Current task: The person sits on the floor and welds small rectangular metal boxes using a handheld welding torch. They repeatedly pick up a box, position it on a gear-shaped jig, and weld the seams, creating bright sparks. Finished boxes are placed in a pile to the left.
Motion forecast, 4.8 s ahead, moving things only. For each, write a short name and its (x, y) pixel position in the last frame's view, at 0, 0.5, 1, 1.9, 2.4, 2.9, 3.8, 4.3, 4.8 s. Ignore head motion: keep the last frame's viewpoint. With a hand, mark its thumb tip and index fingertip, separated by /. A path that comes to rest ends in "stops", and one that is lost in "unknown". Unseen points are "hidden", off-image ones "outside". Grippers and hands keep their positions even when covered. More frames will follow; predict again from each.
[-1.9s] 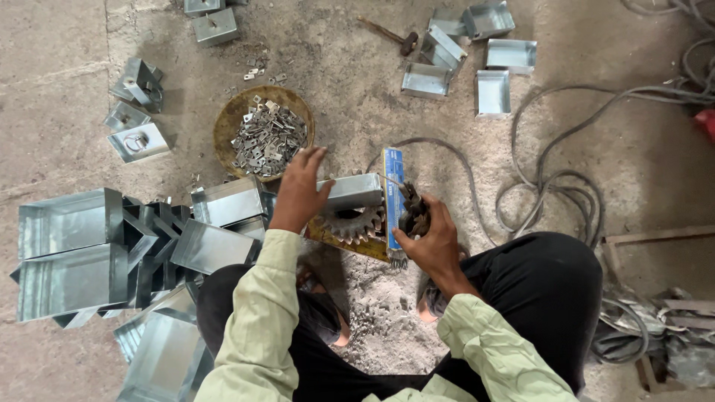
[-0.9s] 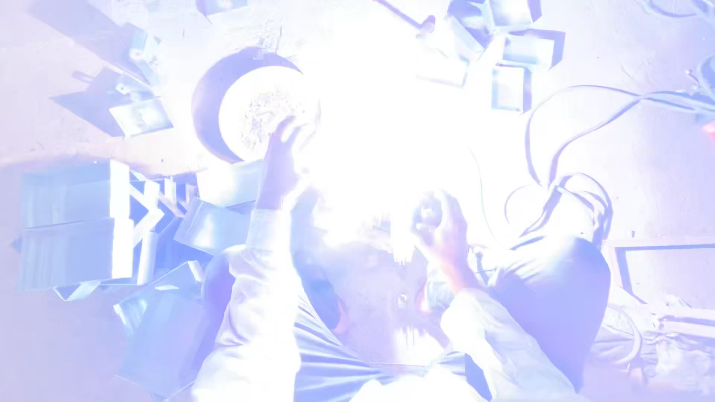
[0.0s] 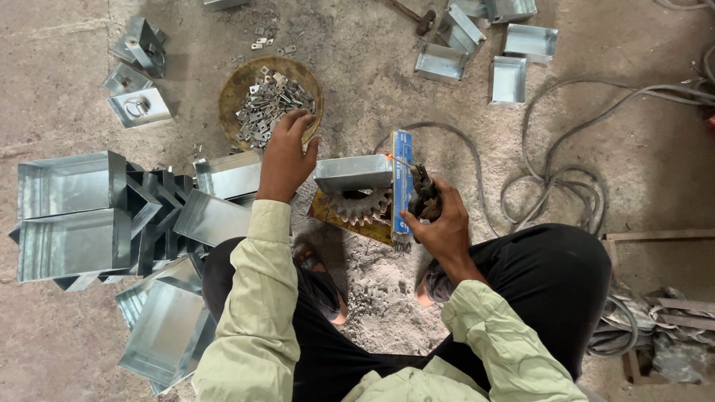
galvanized rectangular metal box: (353, 173) (353, 173) (353, 173) (351, 144) (351, 160) stops
welding electrode holder with cable: (425, 194) (423, 200) (430, 190) (443, 189) (426, 200) stops
left hand: (317, 140)/(312, 117) (318, 147)/(313, 126) (315, 135)/(307, 108) (343, 144)/(339, 142) (348, 158)/(345, 164) (352, 160)/(354, 169) (351, 160)/(351, 167) (344, 163)/(350, 168) (344, 164)/(349, 169)
right hand: (402, 213)/(431, 180) (403, 217)/(429, 185) (409, 208)/(437, 180) (416, 203)/(451, 173) (406, 218)/(435, 185) (406, 217)/(433, 183) stops

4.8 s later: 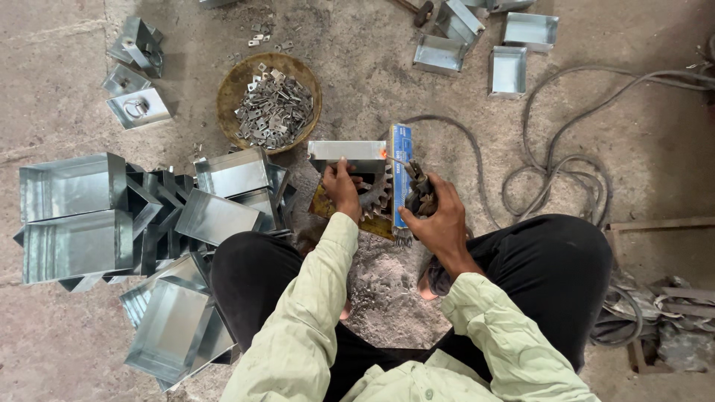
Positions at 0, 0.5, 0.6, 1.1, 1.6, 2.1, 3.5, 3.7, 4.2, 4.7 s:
galvanized rectangular metal box: (347, 155) (347, 154) (347, 155) (346, 154) (348, 152) (347, 153) (347, 153) (349, 153) (351, 170) (350, 161)
welding electrode holder with cable: (420, 189) (441, 194) (436, 180) (416, 187) (424, 181) (421, 180) (452, 171) stops
left hand: (342, 159)/(347, 164) (343, 155)/(345, 163) (343, 156)/(345, 163) (342, 156)/(344, 164) (343, 154)/(345, 162) (342, 155)/(344, 163) (345, 155)/(348, 157) (342, 151)/(346, 156) (349, 154)/(356, 153) (354, 182)/(358, 176)
right hand: (401, 209)/(427, 172) (438, 180)/(438, 179) (417, 193)/(443, 169) (409, 201)/(423, 173) (409, 200)/(432, 167) (407, 200)/(429, 166) (429, 183)/(463, 162) (428, 184)/(462, 159) stops

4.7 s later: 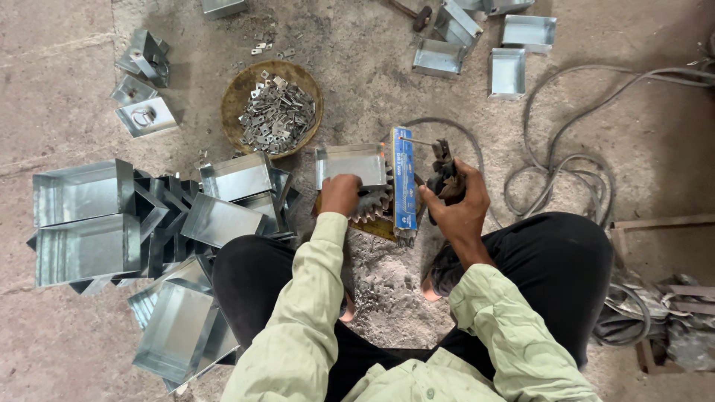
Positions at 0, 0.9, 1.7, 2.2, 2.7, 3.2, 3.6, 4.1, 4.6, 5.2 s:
galvanized rectangular metal box: (351, 166) (352, 174) (352, 174) (352, 174) (352, 174) (366, 164) (341, 141) (346, 157) stops
welding electrode holder with cable: (446, 172) (422, 182) (417, 180) (415, 182) (436, 170) (432, 173) (432, 174) (418, 184) stops
left hand: (356, 187)/(360, 180) (337, 148)/(341, 132) (291, 133)/(295, 127) (293, 132)/(294, 126) (252, 125)/(259, 123) (369, 174)/(352, 140) (338, 139)/(331, 135) (344, 156)/(347, 163) stops
right hand: (424, 188)/(454, 161) (402, 200)/(431, 170) (398, 197)/(424, 168) (397, 199)/(419, 170) (413, 185)/(447, 160) (408, 190)/(440, 161) (409, 191)/(442, 162) (399, 203)/(426, 172) stops

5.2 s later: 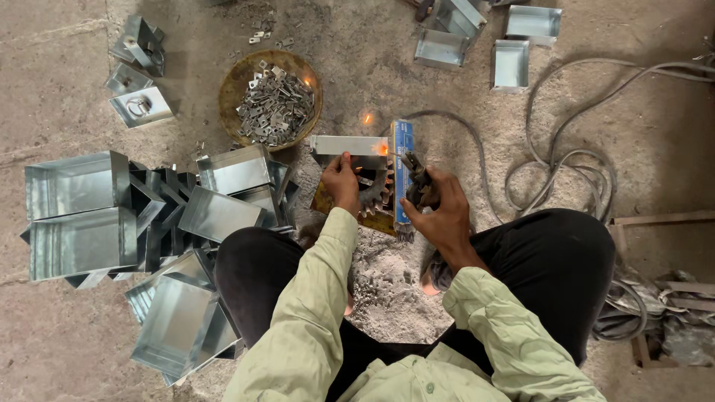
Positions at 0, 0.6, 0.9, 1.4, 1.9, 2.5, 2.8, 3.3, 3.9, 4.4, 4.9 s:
galvanized rectangular metal box: (349, 151) (346, 148) (348, 154) (337, 163) (340, 161) (331, 165) (324, 164) (271, 182) (509, 39) stops
galvanized rectangular metal box: (174, 325) (174, 325) (174, 325) (174, 325) (174, 325) (174, 325) (174, 325) (174, 325) (174, 325) (174, 325) (128, 400)
welding electrode holder with cable: (418, 181) (421, 180) (435, 175) (445, 172) (457, 163) (470, 180) (465, 178) (428, 197) (469, 193) (430, 194) (412, 195)
left hand: (346, 152)/(352, 155) (346, 154)/(355, 162) (343, 155)/(350, 160) (328, 159)/(330, 160) (331, 159)/(335, 157) (329, 166)/(329, 163) (326, 166)/(326, 165) (274, 172)/(280, 173) (350, 141)/(356, 117) (120, 296)/(119, 286) (193, 366)/(194, 358)
right hand: (404, 201)/(427, 167) (405, 200)/(429, 166) (414, 193)/(443, 168) (421, 186)/(457, 164) (433, 178)/(471, 154) (486, 165)/(470, 171) (479, 160)/(472, 164) (436, 181)/(429, 188) (477, 178)/(479, 177) (425, 180)/(440, 176) (404, 184)/(420, 174)

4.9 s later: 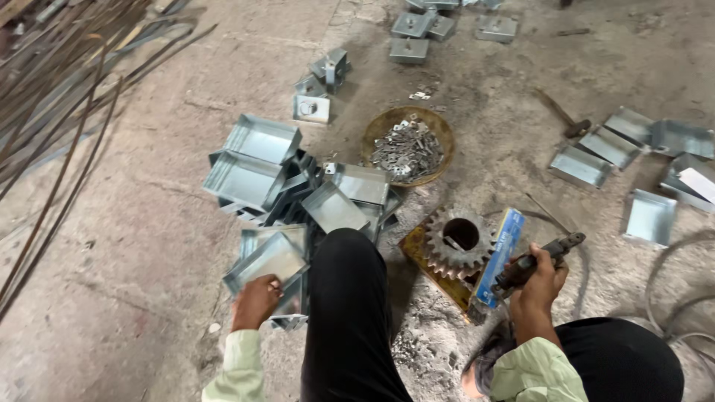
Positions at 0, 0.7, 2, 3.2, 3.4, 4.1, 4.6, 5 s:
galvanized rectangular metal box: (266, 268) (475, 201) (468, 208) (468, 208) (468, 208) (460, 206) stops
welding electrode holder with cable: (534, 264) (549, 263) (527, 245) (531, 244) (537, 244) (527, 246) (517, 248) (515, 250)
left hand: (280, 290)/(281, 287) (468, 217)/(474, 189) (447, 165)/(451, 151) (441, 150)/(440, 146) (462, 176)/(461, 165) (456, 201)/(460, 207) (454, 205)/(455, 206) (436, 201)/(445, 209)
right hand: (534, 249)/(549, 251) (532, 256)/(552, 261) (502, 256)/(544, 236) (504, 254)/(551, 239) (507, 251)/(556, 238) (500, 255)/(545, 236) (496, 264)/(535, 238) (494, 264)/(531, 237)

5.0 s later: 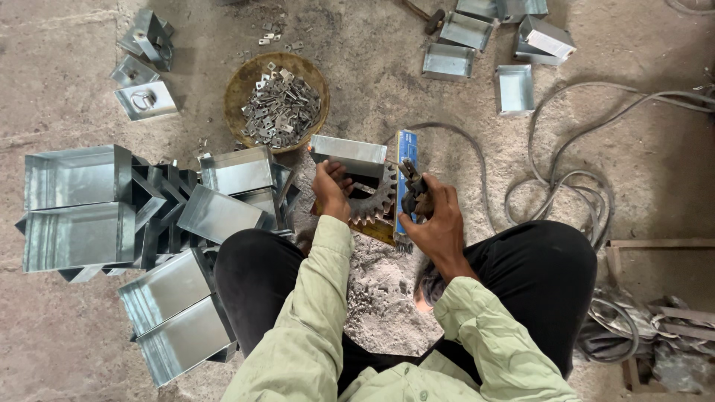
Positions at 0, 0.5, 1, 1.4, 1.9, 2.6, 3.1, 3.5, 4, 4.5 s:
galvanized rectangular metal box: (349, 156) (339, 153) (339, 153) (339, 153) (339, 153) (351, 156) (353, 155) (376, 161) (384, 156) (373, 162)
welding electrode holder with cable: (414, 191) (414, 191) (431, 179) (417, 185) (414, 184) (438, 178) (441, 178) (437, 180) (435, 174) (429, 175)
left hand: (323, 162)/(338, 164) (302, 168)/(310, 167) (287, 175)/(300, 178) (291, 177)/(304, 176) (289, 177)/(303, 175) (347, 152)/(351, 157) (360, 169)/(363, 165) (358, 155)/(367, 148) (360, 150)/(366, 139) (356, 168)/(356, 152)
right hand: (402, 214)/(424, 172) (403, 212)/(423, 172) (410, 201)/(443, 166) (401, 207)/(425, 167) (401, 208)/(423, 168) (415, 198)/(450, 163) (416, 199)/(453, 164) (415, 198)/(451, 165) (414, 196)/(446, 163) (410, 196)/(439, 163)

